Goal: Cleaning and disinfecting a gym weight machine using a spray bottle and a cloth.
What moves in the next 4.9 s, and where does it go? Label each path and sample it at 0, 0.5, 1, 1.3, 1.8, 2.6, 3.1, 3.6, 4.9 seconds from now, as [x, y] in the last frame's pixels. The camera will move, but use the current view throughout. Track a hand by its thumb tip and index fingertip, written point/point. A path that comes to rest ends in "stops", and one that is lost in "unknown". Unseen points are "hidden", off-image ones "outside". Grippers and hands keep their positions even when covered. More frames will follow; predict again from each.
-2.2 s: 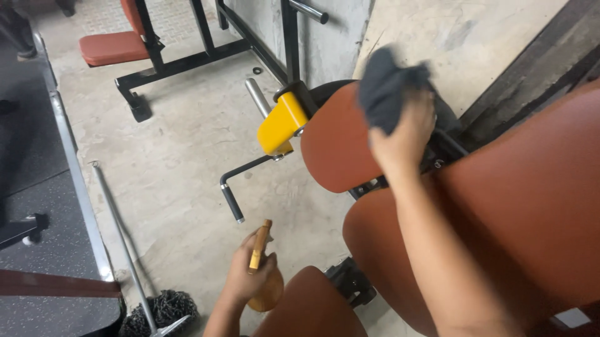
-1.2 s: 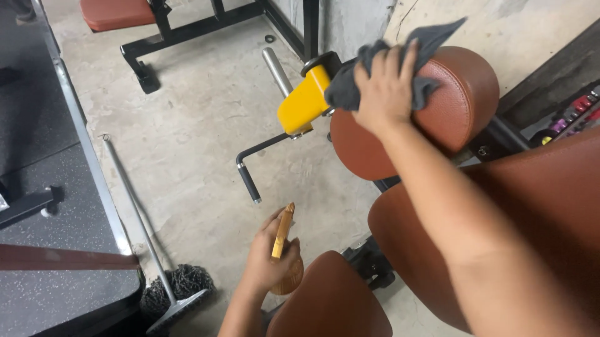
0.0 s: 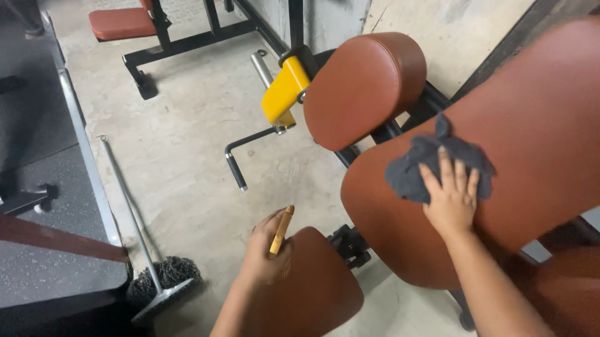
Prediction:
gold spray bottle: [279, 247] [301, 316] outside outside [293, 311] outside outside outside outside
dark gray cloth: [436, 167] [425, 209] [351, 269] [337, 290] [335, 287] [331, 287] [312, 318] [268, 245] [349, 263]
left hand: [288, 240]/[287, 211] [307, 308]/[296, 271] outside/[278, 329] outside/[273, 310] [293, 308]/[292, 287] outside/[272, 305] outside/[277, 310] stops
right hand: [426, 197]/[421, 165] [421, 244]/[410, 213] [357, 282]/[362, 260] [313, 299]/[335, 272] [311, 294]/[336, 273] [312, 294]/[335, 273] outside/[300, 313] [266, 263]/[264, 236] [342, 281]/[362, 266]

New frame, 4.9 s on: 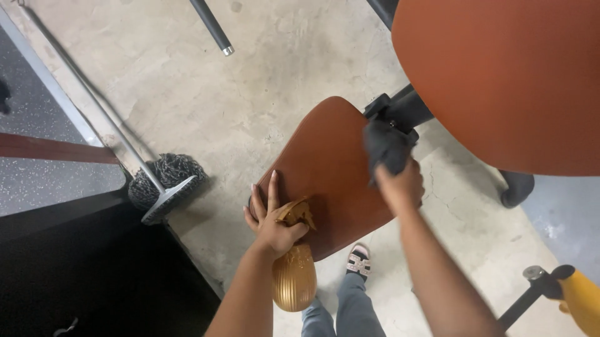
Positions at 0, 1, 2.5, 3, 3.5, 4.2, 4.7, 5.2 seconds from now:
gold spray bottle: [294, 262] [296, 264] [259, 297] [304, 234] [306, 227] [307, 223] [351, 201] [382, 190]
dark gray cloth: [387, 148] [381, 150] [315, 227] [379, 184] [302, 127] [403, 130] [388, 200] [371, 144]
left hand: [306, 233]/[305, 204] [310, 234]/[308, 207] [259, 283]/[248, 246] [307, 215]/[292, 188] [307, 214]/[287, 187] [307, 208]/[292, 183] [350, 191]/[338, 160] [384, 177]/[372, 141]
right hand: [378, 170]/[403, 151] [358, 160]/[383, 135] [319, 270]/[296, 246] [357, 216]/[369, 177] [293, 149]/[292, 123] [401, 140]/[390, 141] [369, 230]/[382, 196] [391, 145]/[367, 133]

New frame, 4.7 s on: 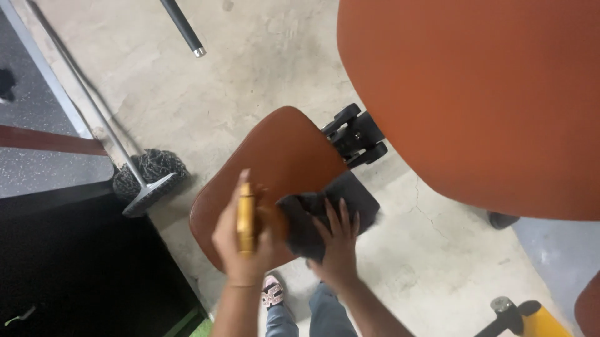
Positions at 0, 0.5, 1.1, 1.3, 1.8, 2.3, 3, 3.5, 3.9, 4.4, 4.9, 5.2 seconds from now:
gold spray bottle: [253, 221] [284, 213] [294, 213] [302, 210] [302, 214] [297, 210] [298, 211] [298, 209] [275, 220] [145, 236] outside outside
dark gray cloth: [326, 215] [312, 157] [339, 115] [352, 124] [370, 158] [356, 121] [384, 150] [364, 157] [335, 191] [323, 186] [207, 150] [145, 111]
left hand: [256, 210]/[243, 178] [293, 198]/[276, 163] [297, 206]/[289, 160] [304, 202]/[290, 161] [303, 204]/[290, 162] [299, 202]/[283, 159] [300, 203]/[288, 162] [300, 205]/[289, 163] [284, 219]/[268, 175] [158, 237]/[140, 184] outside outside
right hand: [305, 243]/[318, 211] [334, 159]/[307, 145] [355, 130]/[347, 110] [354, 136]/[355, 119] [382, 174]/[368, 156] [342, 133]/[330, 120] [381, 164]/[391, 147] [365, 177]/[370, 161] [320, 227]/[320, 191] [305, 210]/[309, 180] [209, 130]/[224, 121] [150, 82]/[159, 64]

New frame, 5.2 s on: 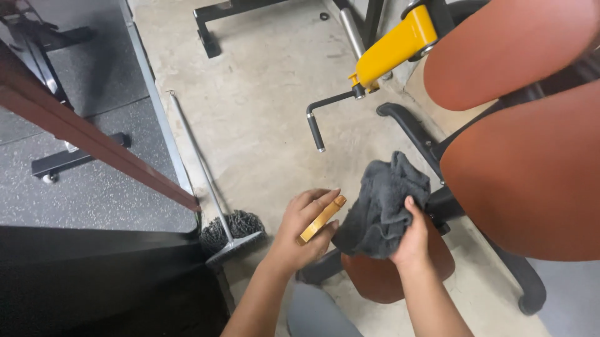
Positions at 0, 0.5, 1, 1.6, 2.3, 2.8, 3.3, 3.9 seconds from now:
gold spray bottle: [322, 222] [329, 118] [355, 40] outside outside outside outside outside
dark gray cloth: [384, 206] [387, 120] [412, 56] [445, 34] [445, 36] [428, 44] [461, 30] [427, 17]
left hand: [333, 226]/[337, 191] [340, 126]/[352, 92] [357, 47]/[371, 27] outside outside outside outside outside
right hand: [411, 197]/[389, 184] [408, 117]/[388, 112] [430, 57]/[413, 53] [455, 29]/[453, 33] [450, 29]/[449, 41] [444, 21]/[451, 43] [447, 21]/[470, 18] [400, 21]/[405, 25]

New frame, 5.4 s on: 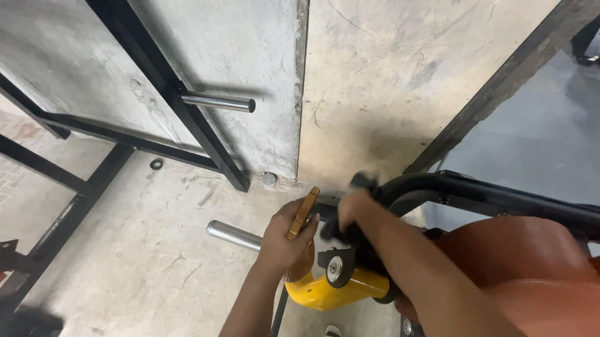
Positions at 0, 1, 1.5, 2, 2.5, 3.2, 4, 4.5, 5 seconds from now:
gold spray bottle: [301, 234] [296, 248] [308, 256] [286, 263] [363, 219] [423, 177] [404, 184] [400, 192] [403, 192]
dark gray cloth: [350, 208] [406, 183] [364, 210] [354, 195] [501, 139] [427, 185] [430, 185] [512, 201] [494, 143]
left hand: [317, 218]/[312, 199] [315, 233]/[311, 212] [328, 242]/[329, 219] [306, 248]/[307, 227] [381, 210]/[385, 186] [437, 162]/[429, 145] [417, 174]/[409, 160] [412, 183]/[414, 163] [414, 185]/[415, 172]
right hand: [346, 230]/[349, 216] [396, 187]/[411, 189] [366, 215]/[388, 208] [374, 203]/[387, 188] [524, 166]/[529, 115] [449, 195]/[423, 177] [449, 197]/[433, 172] [520, 201]/[516, 192] [510, 156]/[524, 134]

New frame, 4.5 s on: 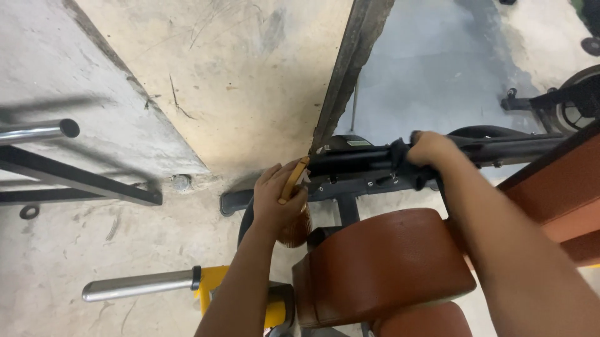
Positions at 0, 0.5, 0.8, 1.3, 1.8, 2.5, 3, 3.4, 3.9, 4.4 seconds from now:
gold spray bottle: [293, 206] [296, 204] [295, 206] [295, 207] [294, 205] [304, 200] [307, 199] [303, 200] [300, 206] [294, 225]
dark gray cloth: [411, 163] [376, 117] [454, 154] [338, 151] [336, 149] [491, 129] [445, 149] [371, 151] [355, 156] [334, 184]
left hand: [303, 190]/[300, 165] [305, 193]/[304, 175] [305, 190]/[303, 175] [304, 193]/[302, 176] [304, 190]/[303, 174] [312, 189]/[310, 172] [315, 189]/[313, 170] [312, 189]/[310, 167] [308, 191]/[305, 174] [303, 212]/[298, 186]
right hand: [417, 163]/[413, 151] [393, 129]/[401, 101] [415, 147]/[431, 132] [346, 139]/[340, 134] [339, 151]/[338, 147] [462, 143]/[494, 134] [423, 147]/[450, 141] [393, 148]/[392, 127] [371, 176]/[357, 154] [363, 190]/[335, 177]

